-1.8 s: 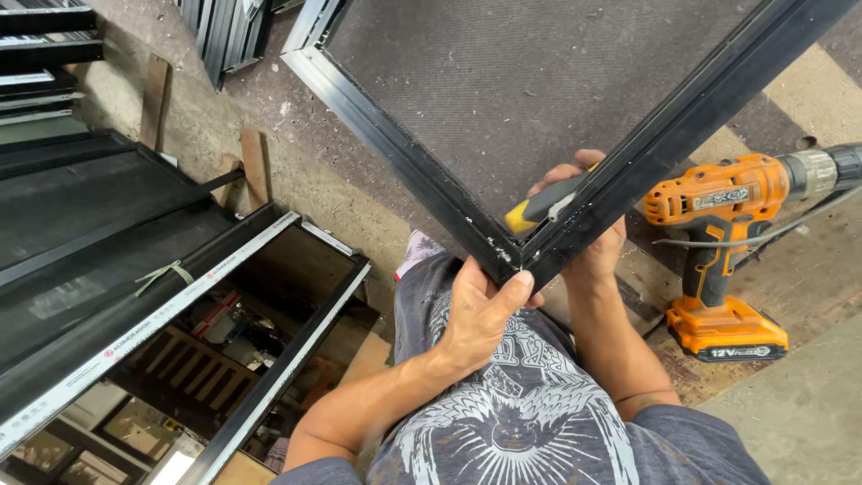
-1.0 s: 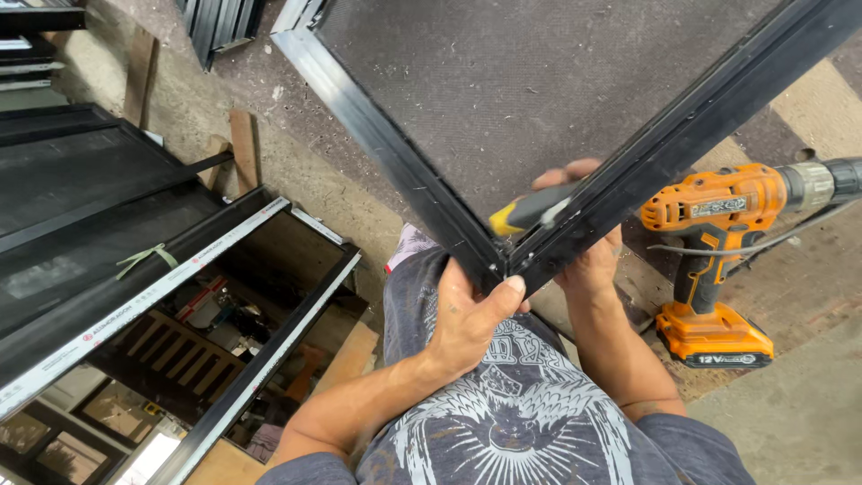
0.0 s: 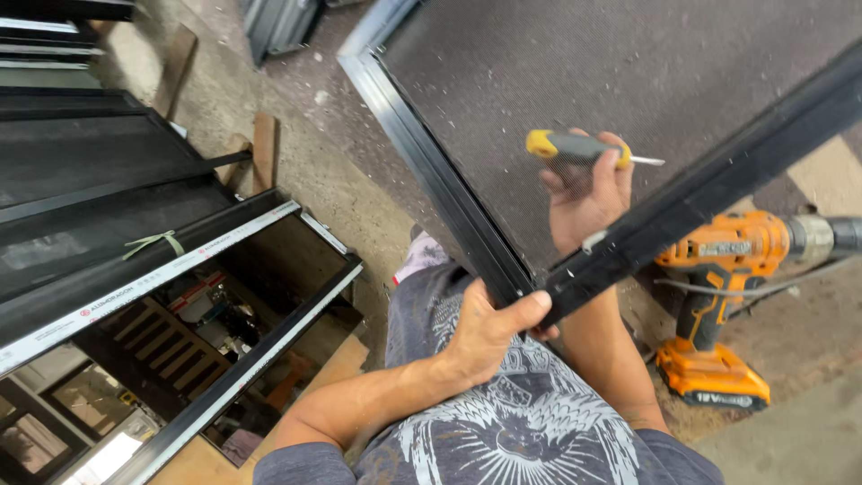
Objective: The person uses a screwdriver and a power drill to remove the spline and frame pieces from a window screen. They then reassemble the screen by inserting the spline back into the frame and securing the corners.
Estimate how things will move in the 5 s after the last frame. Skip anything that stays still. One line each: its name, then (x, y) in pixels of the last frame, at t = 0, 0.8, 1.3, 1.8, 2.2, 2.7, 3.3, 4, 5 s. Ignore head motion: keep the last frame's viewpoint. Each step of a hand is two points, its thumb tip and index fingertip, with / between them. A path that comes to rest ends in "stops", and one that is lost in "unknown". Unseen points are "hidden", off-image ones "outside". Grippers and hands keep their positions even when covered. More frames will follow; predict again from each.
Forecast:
black-framed window screen: (606, 94) (642, 60) (640, 77) (638, 69) (642, 70) (612, 77) (618, 84) (656, 90) (683, 100)
gray and yellow screwdriver: (582, 150) (537, 15) (445, 82) (459, 85) (492, 122) (487, 128) (512, 133) (537, 97) (519, 129)
short frame piece with white label and corner keys: (434, 182) (456, 205) (463, 219) (475, 208) (493, 221) (491, 230) (510, 232) (532, 227) (543, 241)
left hand: (541, 297)/(539, 293) (569, 310)/(574, 311) (585, 327)/(589, 299) (591, 324)/(594, 323) (380, 176)/(403, 171) (366, 108)/(385, 115) (390, 110)/(400, 133) (429, 118)/(425, 145) (437, 117)/(428, 154)
right hand: (612, 152)/(599, 132) (538, 20)/(543, 6) (474, 51)/(479, 36) (467, 65)/(462, 49) (498, 85)/(483, 71) (503, 104)/(488, 84) (543, 116)/(536, 96) (573, 98)/(567, 80) (558, 108)/(555, 90)

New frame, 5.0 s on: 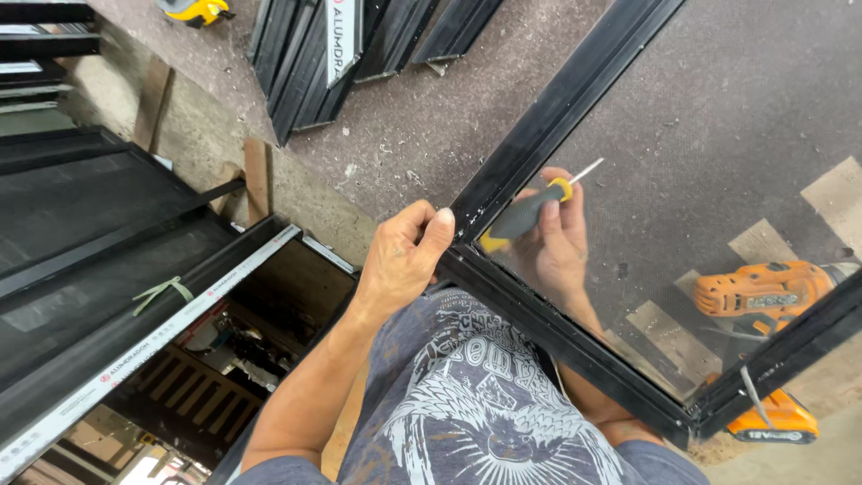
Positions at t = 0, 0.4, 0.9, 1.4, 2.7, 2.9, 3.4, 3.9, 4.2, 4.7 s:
black-framed window screen: (707, 202) (696, 204) (695, 206) (622, 173) (650, 173) (635, 163) (623, 146) (621, 126) (615, 149) (612, 149)
gray and yellow screwdriver: (532, 210) (590, 175) (533, 210) (572, 225) stops
orange cordless drill: (768, 294) (768, 294) (768, 294) (768, 294) (689, 389) (608, 318) (581, 256) (563, 189) (544, 308) (457, 343)
short frame piece with white label and corner keys: (568, 337) (566, 336) (569, 338) (493, 283) (517, 290) (515, 286) (519, 286) (520, 285) (499, 279) (532, 288)
left hand: (448, 209)/(437, 238) (448, 208)/(432, 243) (446, 209)/(431, 244) (388, 198)/(389, 193) (436, 227)/(419, 200) stops
right hand: (568, 182)/(563, 159) (604, 190)/(593, 164) (562, 196)/(556, 164) (547, 400)/(547, 371) (647, 391)/(684, 364) (593, 341)/(626, 306) (573, 294)/(586, 253) (569, 248)/(560, 212) (569, 319)/(579, 282) (510, 373)/(500, 312)

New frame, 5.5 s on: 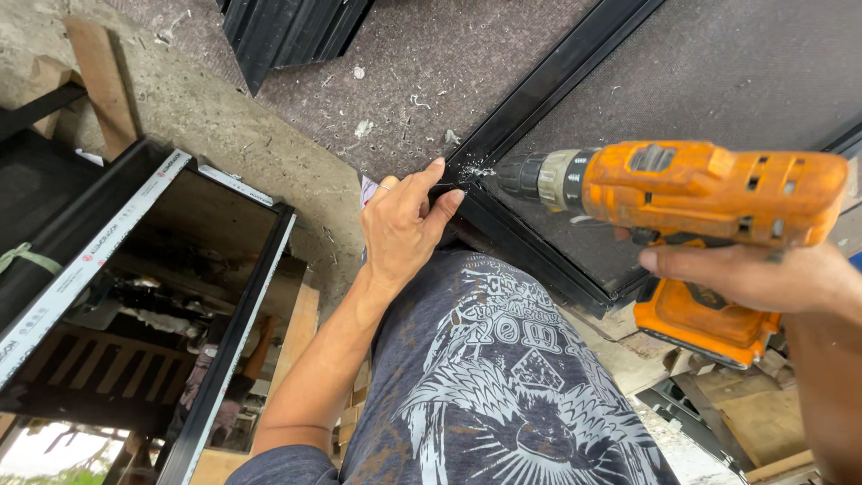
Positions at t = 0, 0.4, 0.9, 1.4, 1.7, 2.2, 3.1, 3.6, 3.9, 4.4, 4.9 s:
black-framed window screen: (700, 94) (675, 48) (671, 47) (684, 101) (687, 184) (687, 184) (708, 233) (712, 218) (709, 213) (707, 225) (702, 231)
orange cordless drill: (694, 189) (696, 116) (681, 118) (765, 193) (860, 381) (755, 272) (789, 270) stops
short frame piece with white label and corner keys: (536, 253) (534, 251) (531, 254) (535, 259) (536, 267) (536, 267) (551, 315) (555, 318) (554, 317) (558, 322) (550, 328)
left hand: (459, 194)/(440, 161) (462, 194)/(444, 162) (459, 193)/(440, 161) (462, 197)/(445, 163) (472, 201)/(455, 168) (469, 213)/(422, 174) (416, 213)/(465, 198) (460, 209)/(471, 194) (464, 211)/(476, 201) (454, 219)/(480, 208) (458, 217)/(480, 207)
right hand: (647, 260)/(632, 218) (659, 206)/(648, 154) (642, 210)/(626, 157) (684, 285)/(687, 233) (765, 375)/(818, 369) (735, 314)/(784, 305) (686, 325)/(684, 314) (695, 324)/(687, 315) (692, 326)/(684, 319) (689, 336)/(682, 322) (683, 338)/(679, 328)

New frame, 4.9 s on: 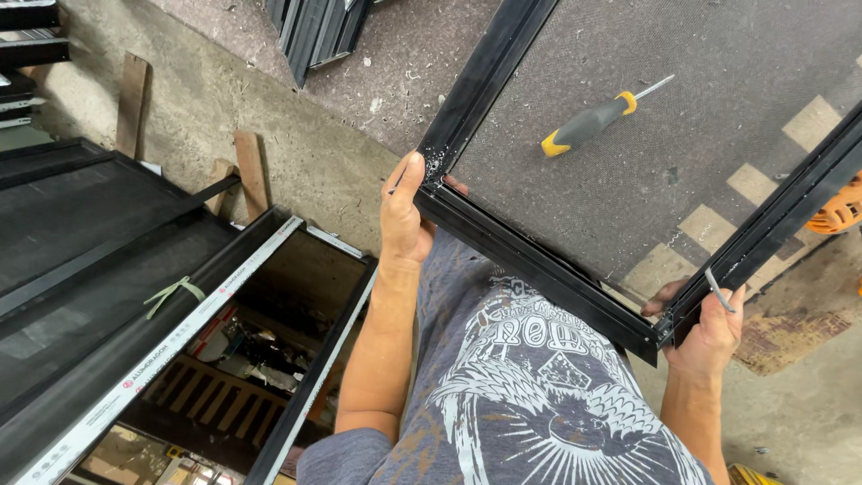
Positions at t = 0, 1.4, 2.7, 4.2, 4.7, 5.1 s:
black-framed window screen: (653, 141) (648, 147) (685, 150) stops
short frame piece with white label and corner keys: (536, 272) (515, 286) (499, 222) (195, 92) (354, 30) (344, 87)
left hand: (412, 157)/(439, 155) (374, 182)/(400, 187) (365, 209)/(368, 192) (24, 63)/outside (327, 78)/(348, 16) (428, 169)/(475, 124)
right hand: (714, 290)/(709, 280) (715, 269)/(730, 263) (538, 277)/(528, 253) (317, 190)/(322, 154) (417, 200)/(425, 177) (491, 220)/(503, 206)

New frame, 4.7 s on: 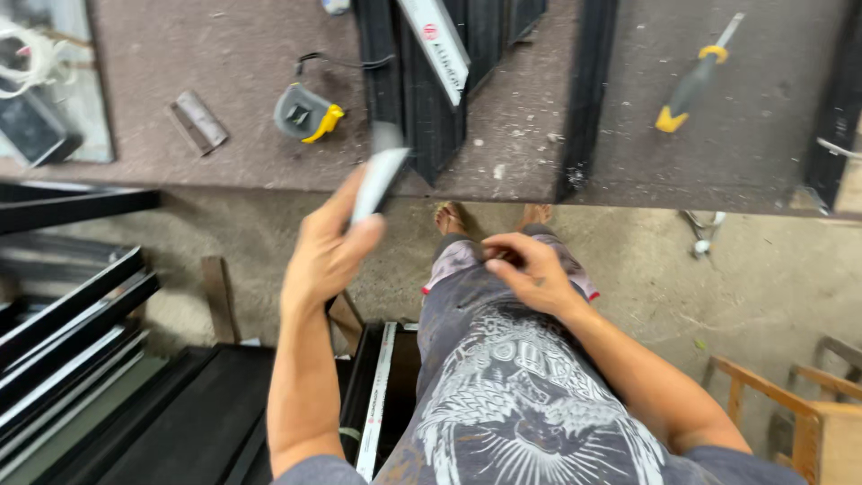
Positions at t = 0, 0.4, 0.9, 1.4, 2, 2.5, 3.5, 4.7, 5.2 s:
black-framed window screen: (714, 101) (714, 101) (714, 101) (714, 101) (714, 101) (714, 101) (693, 61) (680, 40) (680, 40)
short frame piece with white label and corner keys: (377, 186) (386, 222) (304, 189) (266, 160) (231, 130) (246, 134) stops
left hand: (376, 228)/(366, 177) (482, 238)/(498, 181) (383, 218)/(406, 168) (340, 199)/(362, 165) (302, 180)/(316, 154) (480, 216)/(471, 189) (517, 212)/(495, 170) (607, 251)/(606, 243) (611, 266)/(602, 240)
right hand: (488, 267)/(483, 245) (561, 245)/(564, 228) (562, 242)/(565, 225) (467, 208)/(465, 181) (556, 430)/(549, 422) (543, 306)/(540, 290) (736, 194)/(770, 156) (807, 158)/(820, 147) outside

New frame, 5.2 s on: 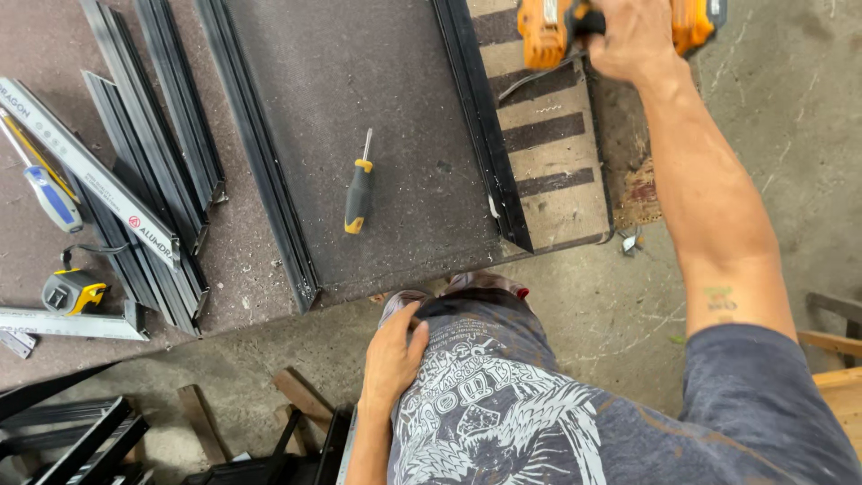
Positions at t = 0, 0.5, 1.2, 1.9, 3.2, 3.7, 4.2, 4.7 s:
gray and yellow screwdriver: (360, 191) (360, 191) (360, 191) (393, 210) (234, 265) stops
orange cordless drill: (550, 24) outside outside outside hidden hidden hidden hidden
short black mitered frame piece: (181, 94) (181, 94) (181, 94) (181, 94) (242, 328) (255, 362) (266, 363) (260, 317)
left hand: (426, 325)/(416, 302) (397, 349)/(387, 334) (352, 309)/(303, 300) (272, 298)/(252, 281) outside/(93, 435) outside/(103, 457) outside/(125, 452) (214, 451)/(190, 394)
right hand: (592, 29)/(593, 8) outside (509, 319)/(494, 306) (417, 247)/(412, 215) (187, 333)/(200, 272) (225, 347)/(233, 304) (252, 344)/(260, 301) (217, 374)/(226, 322)

